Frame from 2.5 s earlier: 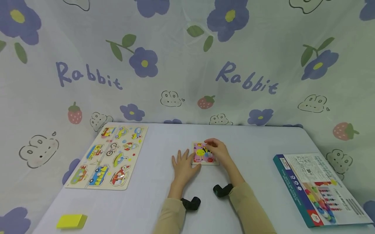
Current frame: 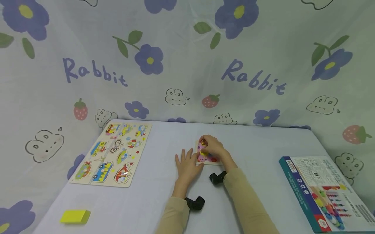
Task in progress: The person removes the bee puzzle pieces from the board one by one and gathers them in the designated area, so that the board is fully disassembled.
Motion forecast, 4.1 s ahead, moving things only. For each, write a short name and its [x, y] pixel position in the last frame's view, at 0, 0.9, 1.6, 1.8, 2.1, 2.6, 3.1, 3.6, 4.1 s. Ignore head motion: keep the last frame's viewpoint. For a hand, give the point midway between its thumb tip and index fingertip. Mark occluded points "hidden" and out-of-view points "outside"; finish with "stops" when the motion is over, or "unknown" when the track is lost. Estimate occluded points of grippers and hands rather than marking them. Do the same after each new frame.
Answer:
pink corner puzzle piece with lettering: [203, 142] [209, 140] [226, 143] [226, 144] [227, 145] [227, 146] [227, 146] hidden hidden
right hand: [197, 147] [204, 139] [225, 142] [226, 143] [227, 143] [227, 144] [228, 143] [219, 142] [205, 146]

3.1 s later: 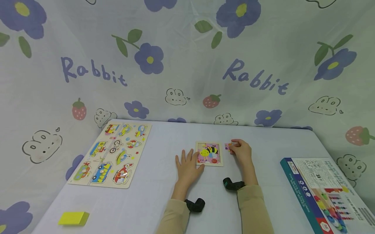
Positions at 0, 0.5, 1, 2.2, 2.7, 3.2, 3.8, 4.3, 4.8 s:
pink edge puzzle piece with bee antennae: [209, 147] [209, 147] [209, 146] [208, 148] [209, 147] [208, 146] [209, 146] [210, 143] [215, 141]
right hand: [228, 144] [220, 143] [205, 147] [200, 149] [200, 149] [203, 146] [205, 144] [207, 142] [213, 141]

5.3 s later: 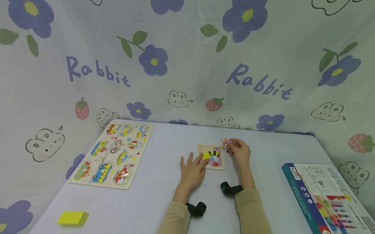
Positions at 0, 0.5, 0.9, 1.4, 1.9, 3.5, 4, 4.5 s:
pink edge puzzle piece with bee antennae: [226, 142] [236, 146] [239, 148] stops
right hand: [226, 142] [238, 143] [241, 147] [241, 147] [242, 147] [212, 152] stops

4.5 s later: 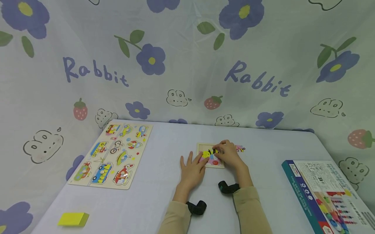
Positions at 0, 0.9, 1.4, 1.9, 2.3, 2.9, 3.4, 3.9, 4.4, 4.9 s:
pink corner puzzle piece with bee stripes: [217, 150] [215, 148] [226, 142] [230, 141] [235, 142] [245, 144] [249, 148] stops
right hand: [211, 152] [212, 149] [222, 140] [230, 140] [236, 140] [246, 142] [252, 147] [253, 148] [253, 147] [255, 145]

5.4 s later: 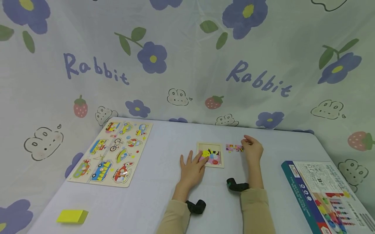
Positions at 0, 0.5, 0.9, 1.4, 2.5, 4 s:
puzzle piece with yellow bee face: [205, 153] [205, 153] [205, 153] [205, 153] [203, 153] [210, 147]
right hand: [242, 139] [228, 137] [216, 140] [204, 150] [199, 153] [208, 147]

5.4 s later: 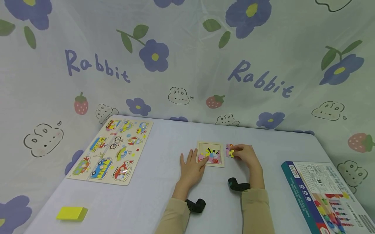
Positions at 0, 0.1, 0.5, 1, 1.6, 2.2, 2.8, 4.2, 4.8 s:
puzzle piece with striped bee body: [210, 154] [210, 154] [210, 154] [210, 154] [210, 154] [210, 154] [211, 153] [220, 147] [234, 150]
right hand: [230, 152] [230, 153] [231, 153] [227, 148] [217, 147] [209, 152] [205, 153] [219, 146] [234, 147]

